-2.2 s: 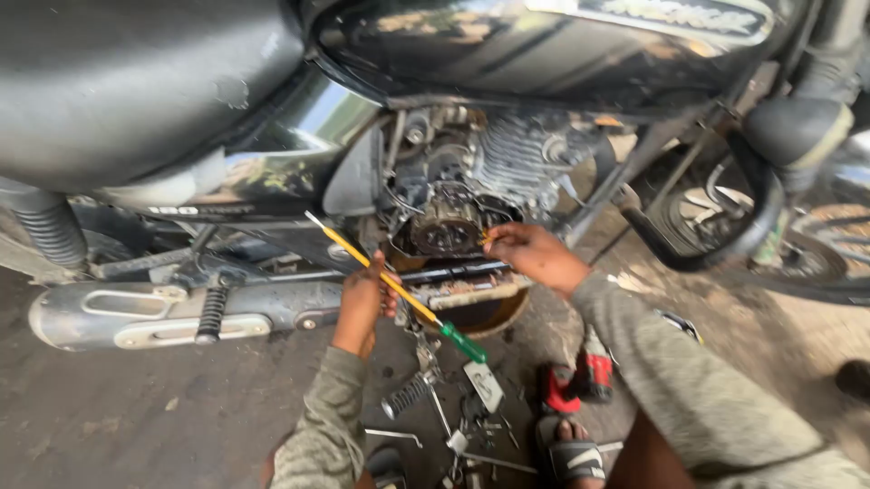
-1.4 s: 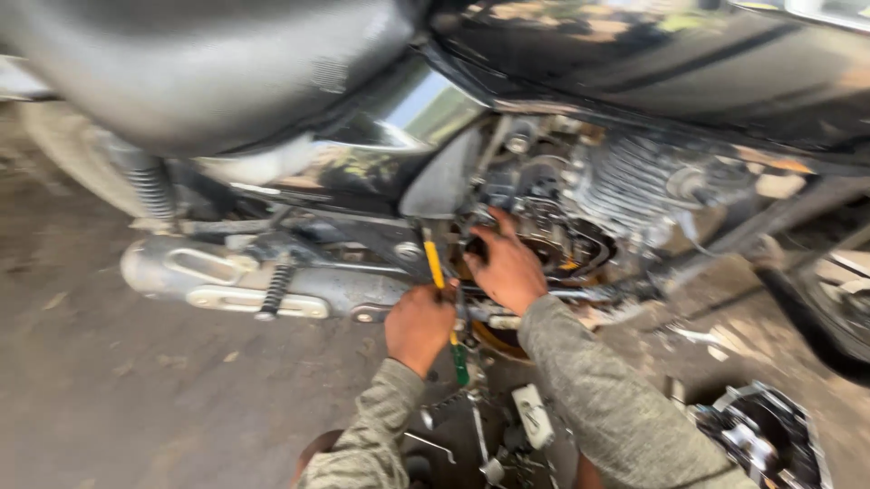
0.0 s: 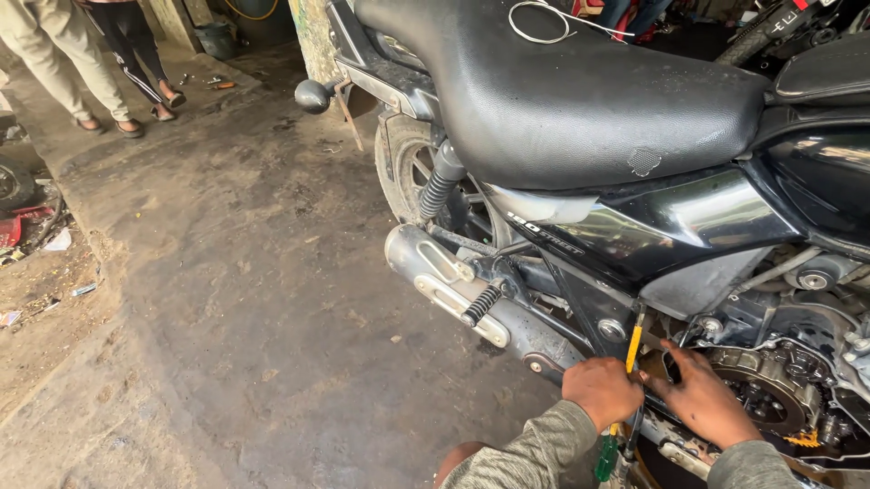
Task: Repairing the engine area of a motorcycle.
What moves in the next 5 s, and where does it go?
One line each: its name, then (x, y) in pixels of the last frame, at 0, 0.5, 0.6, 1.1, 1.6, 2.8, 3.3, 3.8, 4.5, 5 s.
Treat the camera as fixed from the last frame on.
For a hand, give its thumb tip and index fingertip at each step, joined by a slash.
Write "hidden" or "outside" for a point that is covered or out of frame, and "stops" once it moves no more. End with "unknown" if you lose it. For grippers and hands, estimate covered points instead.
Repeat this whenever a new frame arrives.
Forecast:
yellow screwdriver with green handle: (627, 380) (632, 383) (636, 382) (635, 386) (636, 385) (640, 374) (646, 387) (638, 418) (624, 465) (597, 468)
left hand: (640, 379)/(616, 382) (645, 380)/(617, 381) (649, 383)/(620, 386) (647, 391)/(620, 387) (647, 390)/(622, 390) (649, 384)/(629, 385) (649, 405)/(629, 402) (641, 453)/(631, 445) (631, 487)/(631, 488) (595, 483)/(592, 464)
right hand: (648, 377)/(670, 338) (647, 386)/(656, 351) (648, 384)/(656, 349) (656, 406)/(646, 372) (649, 417)/(639, 403) (640, 409)/(639, 405) (660, 446)/(666, 425) outside outside outside

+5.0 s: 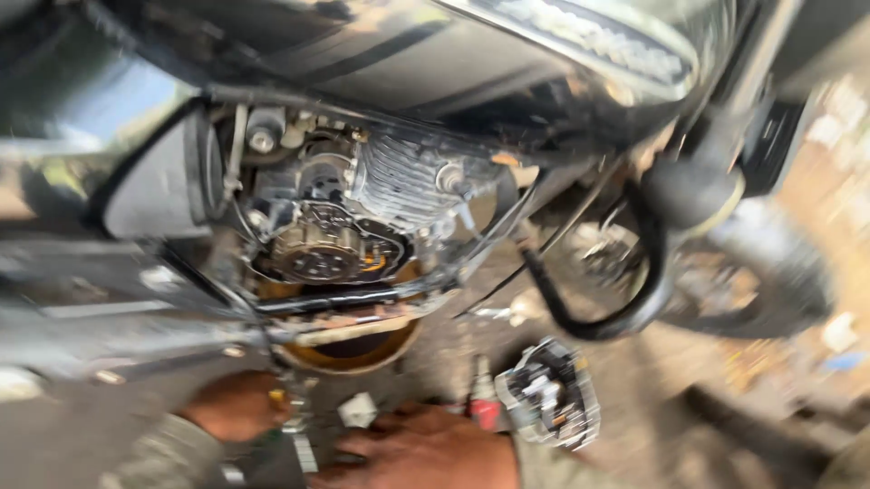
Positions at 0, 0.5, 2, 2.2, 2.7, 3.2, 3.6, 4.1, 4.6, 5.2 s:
yellow screwdriver with green handle: (281, 401) (292, 431) (315, 408) (318, 413) (317, 421) (313, 423) (314, 417) stops
left hand: (284, 415)/(278, 400) (273, 448)/(281, 437) (307, 427)/(300, 423) (305, 435)/(296, 433) (299, 442)/(296, 436) (291, 444)/(285, 441) (288, 443)/(281, 441) (296, 442)/(287, 443) (296, 440)/(289, 440) (300, 436)/(290, 437)
right hand: outside outside/(304, 470) outside/(339, 449) outside/(344, 454) outside/(331, 462) outside/(326, 460) outside/(327, 459) outside/(328, 452) outside/(330, 451) (393, 479)/(356, 413)

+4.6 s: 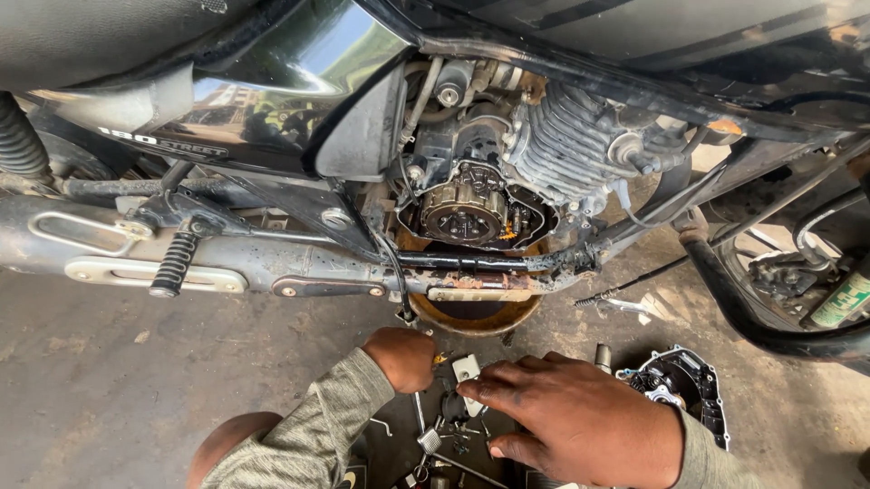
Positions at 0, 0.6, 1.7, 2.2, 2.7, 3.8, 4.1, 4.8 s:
yellow screwdriver with green handle: (438, 360) (439, 358) (441, 359) (440, 358) (442, 358) (442, 398) (433, 406) (390, 445)
left hand: (418, 373)/(410, 371) (422, 371)/(412, 369) (425, 373)/(413, 370) (427, 373)/(415, 369) (427, 372)/(414, 369) (425, 406)/(423, 402) (448, 411)/(445, 404) (362, 360)/(364, 340)
right hand: (501, 457)/(462, 391) (522, 434)/(491, 364) (519, 434)/(488, 369) (520, 434)/(489, 369) (523, 436)/(488, 369) (524, 445)/(486, 377) (501, 446)/(461, 373) (504, 353)/(472, 319)

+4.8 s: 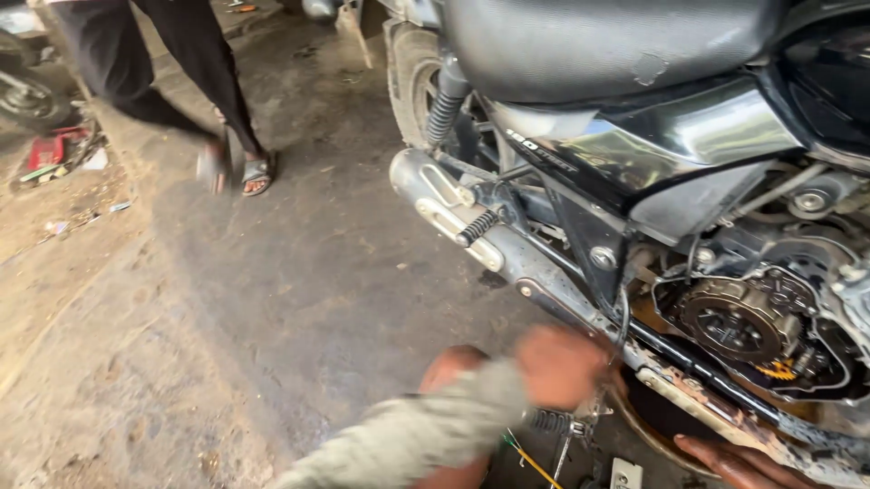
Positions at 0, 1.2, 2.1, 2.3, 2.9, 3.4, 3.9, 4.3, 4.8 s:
grey and navy cloth rag: hidden hidden (675, 458) (691, 437) (653, 291) (641, 296) (644, 292) (625, 291) (625, 291)
right hand: outside/(683, 442) outside/(690, 437) outside/(727, 439) outside/(753, 426) outside/(828, 470) outside outside outside outside

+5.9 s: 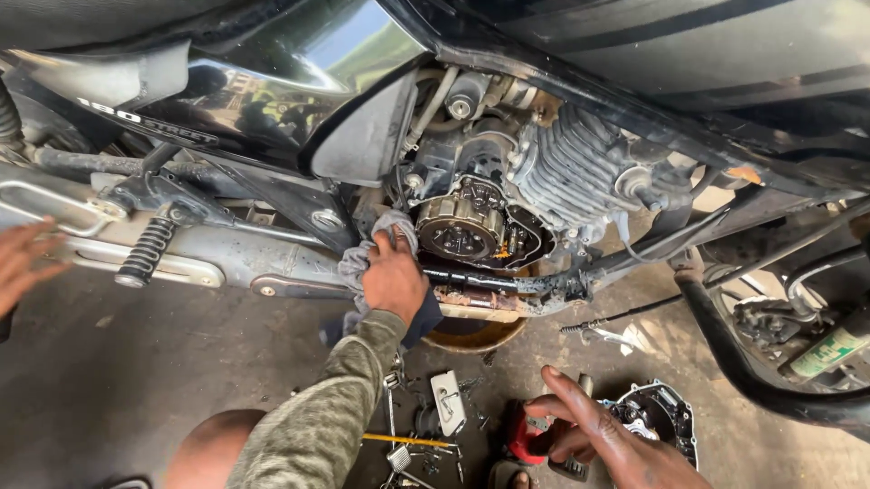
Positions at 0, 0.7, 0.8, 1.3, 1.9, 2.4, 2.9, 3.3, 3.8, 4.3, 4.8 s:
grey and navy cloth rag: (381, 278) (441, 287) (443, 290) (466, 329) (534, 289) (538, 274) (528, 292) (536, 269) (515, 291) (534, 288) (517, 297)
left hand: (422, 277)/(395, 235) (443, 260)/(426, 267) (451, 263)/(435, 271) (471, 290)/(464, 282) (544, 269)/(518, 247) (569, 272)/(531, 253) (555, 320)/(541, 277) (566, 273)/(542, 247) (529, 308)/(532, 285) (568, 307)/(551, 259) (532, 316)/(538, 287)
right hand: (556, 476)/(557, 370) (593, 464)/(581, 373) (594, 461)/(593, 362) (564, 452)/(574, 335) (599, 487)/(577, 396) outside/(595, 448) outside/(604, 456) outside/(586, 458) outside/(595, 451) outside/(583, 445) outside/(563, 440)

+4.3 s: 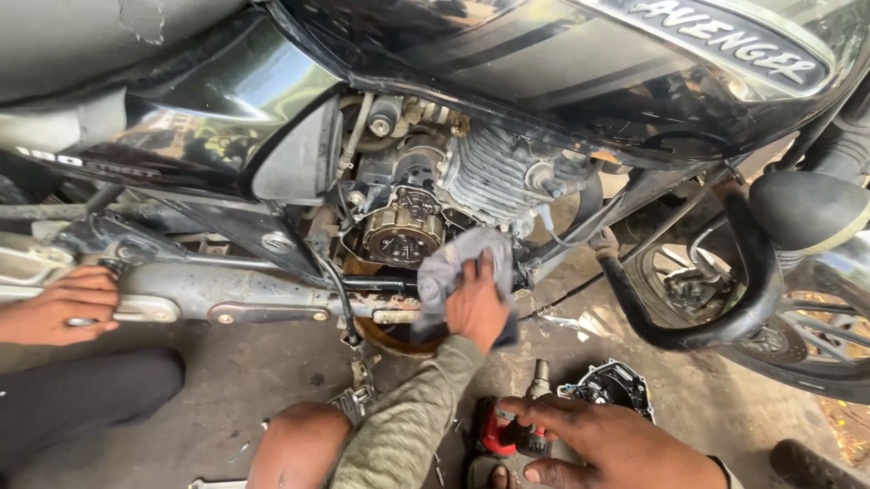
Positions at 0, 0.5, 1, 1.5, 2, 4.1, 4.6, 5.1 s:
grey and navy cloth rag: (465, 281) (457, 293) (452, 282) (440, 278) (378, 300) (221, 384) stops
left hand: (497, 295)/(478, 254) (473, 309)/(475, 282) (481, 296)/(475, 282) (460, 295)/(461, 276) (398, 309)/(395, 303) (415, 331)/(408, 311) (398, 362)/(408, 346) (398, 388)/(400, 355)
right hand: (533, 473)/(501, 405) (526, 463)/(494, 409) (517, 443)/(476, 404) (480, 452)/(450, 385) (476, 420)/(455, 352) (496, 380)/(484, 352) unknown

